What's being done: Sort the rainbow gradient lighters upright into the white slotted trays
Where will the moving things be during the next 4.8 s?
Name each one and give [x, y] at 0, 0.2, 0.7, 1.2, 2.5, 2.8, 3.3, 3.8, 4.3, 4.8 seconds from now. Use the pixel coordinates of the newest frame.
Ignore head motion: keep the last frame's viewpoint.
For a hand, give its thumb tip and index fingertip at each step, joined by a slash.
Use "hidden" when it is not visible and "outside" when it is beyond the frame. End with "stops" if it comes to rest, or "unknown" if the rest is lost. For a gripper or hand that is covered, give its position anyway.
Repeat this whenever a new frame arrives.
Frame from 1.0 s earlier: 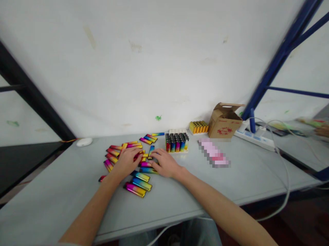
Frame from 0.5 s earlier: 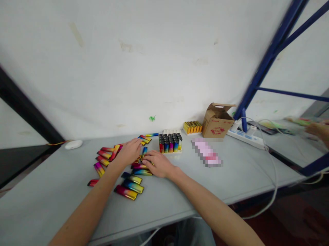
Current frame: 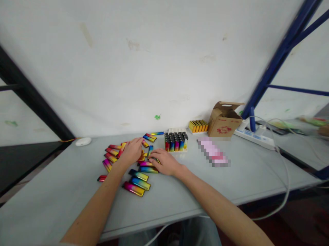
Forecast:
red and gold gradient lighter: [122, 149] [122, 149] [122, 149] [122, 149] [120, 140] [134, 139] [152, 145] [167, 141] [166, 143] [169, 147]
left hand: [139, 146]/[145, 140] [136, 144]/[139, 141] [130, 142]/[132, 139] [116, 145]/[119, 142] [119, 139]/[117, 134] [130, 140]/[129, 136] [151, 155]/[148, 150] [148, 148]/[149, 151] [143, 145]/[144, 148] [143, 146]/[145, 149]
right hand: [149, 161]/[148, 161] [150, 161]/[148, 161] [150, 162]/[148, 161] [149, 163]/[148, 161] [152, 161]/[149, 157] [150, 154]/[150, 145] [152, 148]/[148, 146] [164, 138]/[164, 142] [162, 144]/[161, 145] [169, 137]/[171, 151]

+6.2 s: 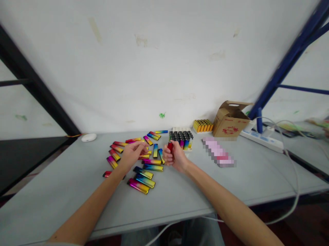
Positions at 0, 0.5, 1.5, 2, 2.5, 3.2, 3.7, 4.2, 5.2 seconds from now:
red and gold gradient lighter: [170, 148] [209, 134] [192, 143] stops
left hand: [148, 142]/[149, 146] [143, 141]/[145, 145] [140, 146]/[140, 134] [140, 146]/[143, 139] [142, 146]/[144, 142] [144, 146]/[147, 143] [152, 154]/[151, 146] [155, 158]/[155, 148] [156, 159]/[156, 150]
right hand: [168, 139]/[169, 150] [211, 129]/[206, 130] [192, 141]/[193, 140] [193, 143]/[193, 137] [189, 148]/[193, 132] [183, 150]/[187, 133] [183, 149]/[187, 136] stops

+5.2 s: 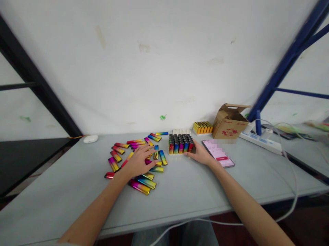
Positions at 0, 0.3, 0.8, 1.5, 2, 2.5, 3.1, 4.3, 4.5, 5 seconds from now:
left hand: [157, 161]/[157, 151] [158, 163]/[158, 154] [158, 163]/[158, 154] [161, 168]/[164, 158] [161, 169]/[165, 158] [161, 165]/[162, 155] [160, 163]/[161, 157] [156, 156]/[154, 144] [163, 154]/[159, 134] [170, 157]/[164, 132]
right hand: [184, 153]/[186, 138] [184, 153]/[186, 138] [184, 154]/[186, 138] [185, 154]/[187, 138] [185, 154]/[188, 137] [184, 155]/[187, 137] [185, 154]/[185, 140] [189, 149]/[188, 137] [197, 141]/[192, 132] [190, 145]/[189, 137]

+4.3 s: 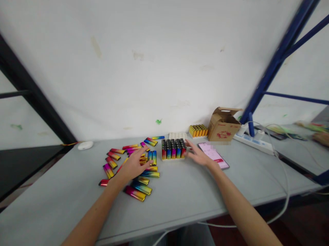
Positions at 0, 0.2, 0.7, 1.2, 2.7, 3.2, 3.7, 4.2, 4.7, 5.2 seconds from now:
white tray filled with rainbow lighters: [174, 150] [174, 150] [173, 149] [173, 149] [177, 134] stops
empty white slotted tray: [177, 135] [177, 135] [180, 137] [183, 139] [178, 152] [175, 155] [175, 155] [174, 154] [173, 153] [169, 156]
left hand: [152, 161]/[150, 149] [159, 159]/[155, 139] [167, 161]/[160, 136] [166, 162]/[165, 144] [171, 143]/[167, 136] [144, 156]/[145, 153] [146, 157]/[148, 156] stops
right hand: [186, 153]/[184, 141] [193, 145]/[188, 135] [186, 149]/[185, 140] [185, 145]/[187, 136] [181, 159]/[180, 145] [179, 154]/[178, 146] [177, 154]/[177, 144] [175, 157]/[174, 146] [174, 156]/[174, 143] [171, 164]/[170, 149]

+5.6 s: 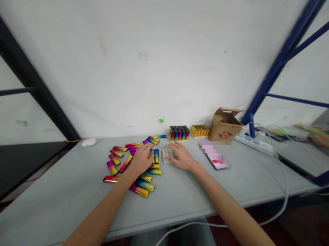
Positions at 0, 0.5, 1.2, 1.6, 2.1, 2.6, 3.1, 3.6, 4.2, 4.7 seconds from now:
blue and gold gradient lighter: [156, 156] [156, 156] [158, 150] [182, 144] [183, 141] [184, 139] [179, 144] stops
left hand: [152, 151]/[155, 146] [149, 152]/[152, 146] [151, 151]/[152, 149] [151, 151]/[152, 151] [166, 169]/[169, 160] [162, 165]/[165, 159] [162, 165]/[164, 156] [153, 156]/[153, 146] [156, 159]/[158, 154] [156, 159]/[158, 155]
right hand: [167, 158]/[167, 146] [155, 162]/[156, 150] [156, 156]/[157, 142] [181, 139]/[178, 137] [186, 133]/[181, 135] [185, 135]/[183, 144] [182, 138]/[175, 141] [180, 139]/[174, 143] [180, 138]/[177, 146] [180, 138]/[179, 147]

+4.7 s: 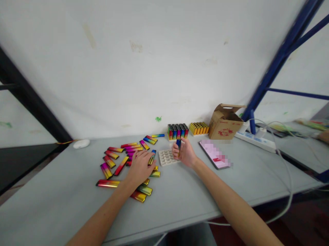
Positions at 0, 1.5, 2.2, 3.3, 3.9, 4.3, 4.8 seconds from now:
blue and gold gradient lighter: [178, 145] [143, 153] [141, 152] [146, 153] [158, 155] [165, 148] [165, 149]
left hand: [154, 160]/[156, 156] [146, 150]/[149, 152] [141, 146]/[143, 157] [145, 146]/[150, 148] [166, 160]/[165, 155] [163, 159]/[161, 153] [167, 171]/[167, 162]
right hand: [179, 137]/[178, 147] [171, 152]/[170, 148] [171, 152]/[170, 149] [171, 152]/[170, 149] [164, 151]/[161, 149] [168, 143]/[168, 142] [169, 144]/[168, 144]

